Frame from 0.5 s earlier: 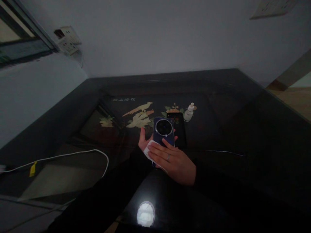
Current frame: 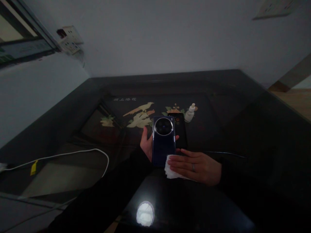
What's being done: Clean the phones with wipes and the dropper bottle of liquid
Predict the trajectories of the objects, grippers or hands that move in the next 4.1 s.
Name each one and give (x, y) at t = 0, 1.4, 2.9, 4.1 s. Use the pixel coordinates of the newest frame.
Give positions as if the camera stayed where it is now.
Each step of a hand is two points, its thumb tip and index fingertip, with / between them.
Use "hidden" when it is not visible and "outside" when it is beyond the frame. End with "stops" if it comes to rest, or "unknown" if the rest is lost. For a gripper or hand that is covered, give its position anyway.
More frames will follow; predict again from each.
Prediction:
blue smartphone: (163, 141) (168, 148) (172, 158) (163, 145)
white wipe: (173, 166) (179, 130) (176, 127) (172, 121)
left hand: (146, 127)/(166, 125) (155, 137)/(177, 137) (158, 135)/(180, 136) (146, 130)/(162, 123)
right hand: (184, 172)/(171, 168) (187, 139)/(176, 131) (175, 123)/(165, 125) (177, 125)/(166, 120)

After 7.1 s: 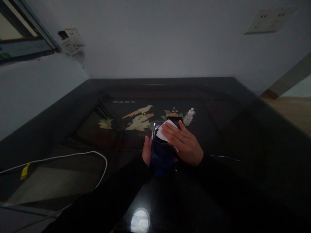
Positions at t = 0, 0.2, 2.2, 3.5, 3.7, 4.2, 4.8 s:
white wipe: (166, 131) (159, 140) (182, 122) (163, 130) (162, 136) (165, 130) (186, 122)
right hand: (169, 142)/(159, 132) (160, 153)/(151, 142) (186, 124)/(174, 115) (165, 142)/(156, 133) (164, 144)/(156, 134) (166, 144)/(158, 135) (190, 125)/(180, 113)

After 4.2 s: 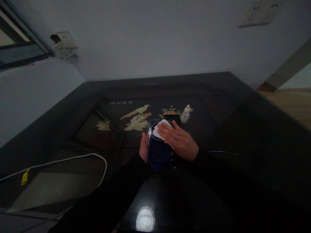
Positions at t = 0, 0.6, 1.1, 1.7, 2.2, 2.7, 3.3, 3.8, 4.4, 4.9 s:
blue smartphone: (160, 145) (159, 145) (159, 145) (156, 142) (156, 142) (157, 143) (157, 143) (151, 142) (167, 131) (185, 138)
white wipe: (162, 130) (181, 120) (162, 136) (179, 125) (177, 126) (178, 125) (192, 127) (191, 134) (196, 133) (196, 133)
left hand: (152, 129)/(159, 125) (144, 132)/(157, 124) (147, 128)/(157, 125) (142, 129)/(153, 123) (142, 129)/(155, 123) (148, 131)/(163, 130) (153, 133)/(159, 129) (147, 130)/(159, 124) (175, 133)/(154, 116) (162, 125)/(161, 116)
right hand: (164, 143)/(155, 135) (185, 123)/(175, 112) (165, 149)/(156, 140) (185, 126)/(175, 120) (182, 126)/(174, 121) (182, 125)/(174, 121) (195, 131)/(189, 125) (187, 140)/(186, 126) (174, 144)/(172, 129) (196, 131)/(187, 124)

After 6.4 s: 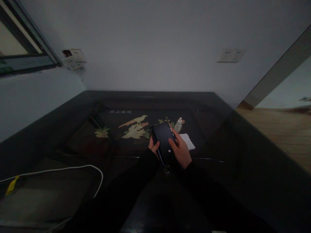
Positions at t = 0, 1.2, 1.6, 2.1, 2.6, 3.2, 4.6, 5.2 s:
blue smartphone: (166, 143) (164, 146) (164, 147) (161, 143) (159, 143) (168, 152) (163, 141) (164, 138)
black phone case with charm: (158, 144) (166, 147) (165, 148) (161, 144) (159, 144) (169, 153) (163, 142) (165, 139)
left hand: (161, 141)/(156, 132) (165, 142)/(160, 136) (167, 146)/(161, 137) (164, 143)/(158, 133) (161, 141)/(155, 133) (172, 152)/(169, 138) (166, 137)/(155, 126) (167, 136)/(157, 129)
right hand: (169, 139)/(170, 128) (166, 141)/(170, 130) (171, 141)/(169, 132) (170, 153)/(166, 140) (166, 156)/(165, 156) (180, 138)/(174, 133) (167, 144)/(165, 135) (167, 141)/(168, 138)

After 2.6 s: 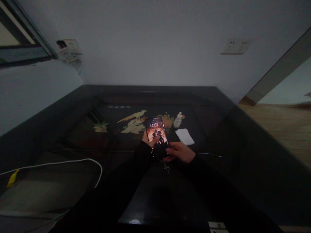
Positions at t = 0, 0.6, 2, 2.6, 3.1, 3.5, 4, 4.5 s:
blue smartphone: (157, 138) (167, 147) (162, 136) (164, 134) stops
black phone case with charm: (157, 138) (167, 147) (162, 136) (164, 134) stops
left hand: (160, 136)/(154, 128) (171, 147)/(168, 133) (165, 132)/(154, 121) (167, 131)/(156, 124) (165, 130)/(153, 121) (166, 130)/(155, 120) (167, 130)/(156, 120) (130, 116)/(135, 119)
right hand: (164, 151)/(164, 151) (179, 133)/(173, 128) (166, 139)/(164, 130) (166, 136)/(167, 133) (174, 132)/(172, 128) (185, 142)/(180, 135) (179, 141)/(176, 134) (214, 119)/(207, 120)

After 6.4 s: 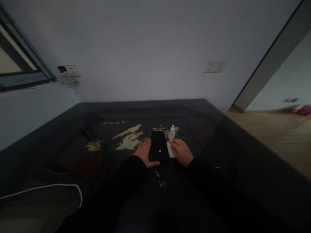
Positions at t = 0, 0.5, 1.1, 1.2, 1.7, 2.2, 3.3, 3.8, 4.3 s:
blue smartphone: (159, 146) (159, 146) (159, 146) (159, 146) (159, 146) (159, 146) (159, 146) (158, 149) (150, 145)
black phone case with charm: (159, 146) (159, 146) (159, 146) (159, 146) (159, 146) (159, 146) (159, 146) (158, 149) (150, 146)
right hand: (172, 146)/(167, 142) (169, 147)/(166, 141) (170, 147)/(166, 141) (169, 148)/(166, 141) (169, 148)/(166, 142) (169, 148)/(166, 141) (168, 150)/(166, 143) (161, 163)/(164, 147) (169, 157)/(172, 141)

